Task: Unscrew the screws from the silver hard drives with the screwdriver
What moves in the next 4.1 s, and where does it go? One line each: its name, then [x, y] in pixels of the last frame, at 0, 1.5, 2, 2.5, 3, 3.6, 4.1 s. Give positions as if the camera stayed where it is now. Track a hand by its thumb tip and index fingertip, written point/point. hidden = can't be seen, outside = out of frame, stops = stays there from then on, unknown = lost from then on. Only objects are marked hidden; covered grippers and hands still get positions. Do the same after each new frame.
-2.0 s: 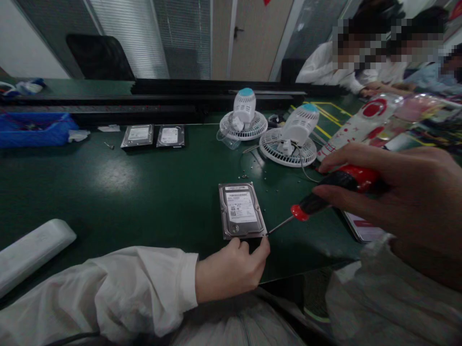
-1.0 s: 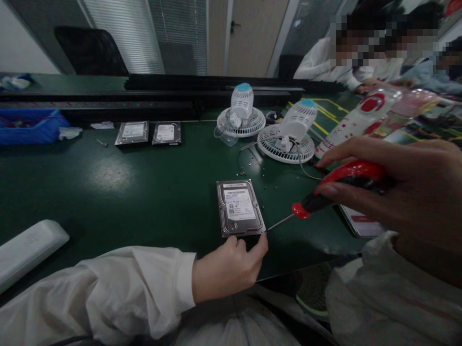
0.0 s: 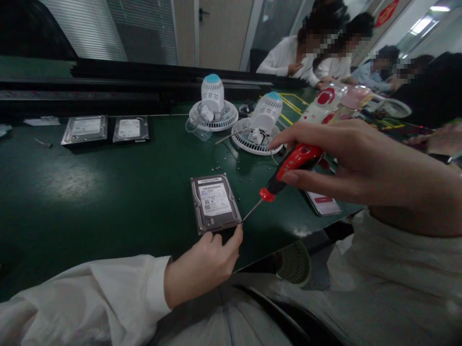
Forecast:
right hand: [285, 177]/[272, 151] [286, 188]/[268, 144] [283, 183]/[277, 161] [285, 178]/[274, 160] [288, 185]/[268, 155] [279, 172]/[278, 151] [288, 178]/[278, 152]

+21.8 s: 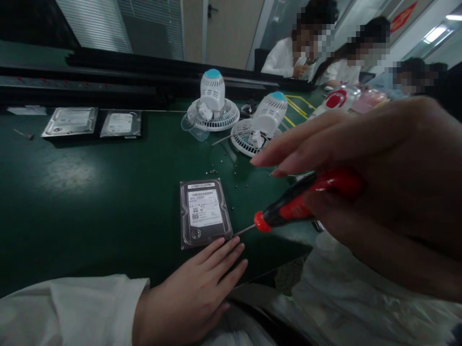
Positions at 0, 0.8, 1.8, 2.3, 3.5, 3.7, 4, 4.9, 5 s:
red and black screwdriver: [290, 209] [324, 206] [273, 217] stops
silver hard drive with white label: [205, 211] [204, 211] [204, 211] [204, 211] [182, 177] [173, 158] [167, 140] [161, 119] [159, 121]
silver hard drive with white label: [121, 124] [121, 124] [121, 124] [121, 124] [121, 124] [121, 124] [121, 124] [121, 124] [87, 85]
left hand: [234, 305]/[250, 264] [236, 305]/[249, 263] [235, 308]/[254, 278] [196, 244]/[180, 202] [185, 198]/[187, 184] [176, 176]/[179, 170] [171, 156]/[171, 155] [164, 134]/[166, 123] [164, 136]/[151, 111]
right hand: [308, 196]/[284, 170] [336, 168]/[344, 169] [272, 225]/[280, 215] [230, 245]/[230, 232] [220, 218]/[216, 216] [220, 218]/[217, 213] [221, 218]/[217, 217] [224, 218]/[217, 221] [223, 219]/[218, 221]

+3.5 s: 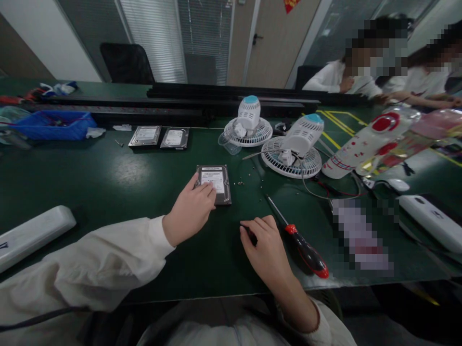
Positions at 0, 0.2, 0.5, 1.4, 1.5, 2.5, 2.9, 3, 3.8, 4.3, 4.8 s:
silver hard drive with white label: [214, 185] [209, 168] [206, 154] [204, 136] stops
silver hard drive with white label: [175, 138] [175, 138] [175, 138] [175, 138] [175, 138] [191, 200] [226, 233] [229, 234] stops
left hand: [214, 203]/[216, 191] [209, 184]/[212, 178] [207, 166]/[207, 165] [204, 148]/[207, 139] [203, 149]/[197, 130] [198, 220]/[200, 204] [238, 267]/[242, 249] [242, 267]/[246, 248] [242, 264]/[246, 242] stops
right hand: [241, 226]/[238, 224] [241, 226]/[239, 222] [242, 226]/[238, 225] [245, 227]/[239, 228] [244, 227]/[239, 229] [243, 227]/[238, 231] [247, 226]/[241, 223] [248, 226]/[242, 221] [274, 186]/[267, 187] [267, 183]/[263, 184] [264, 181]/[260, 183]

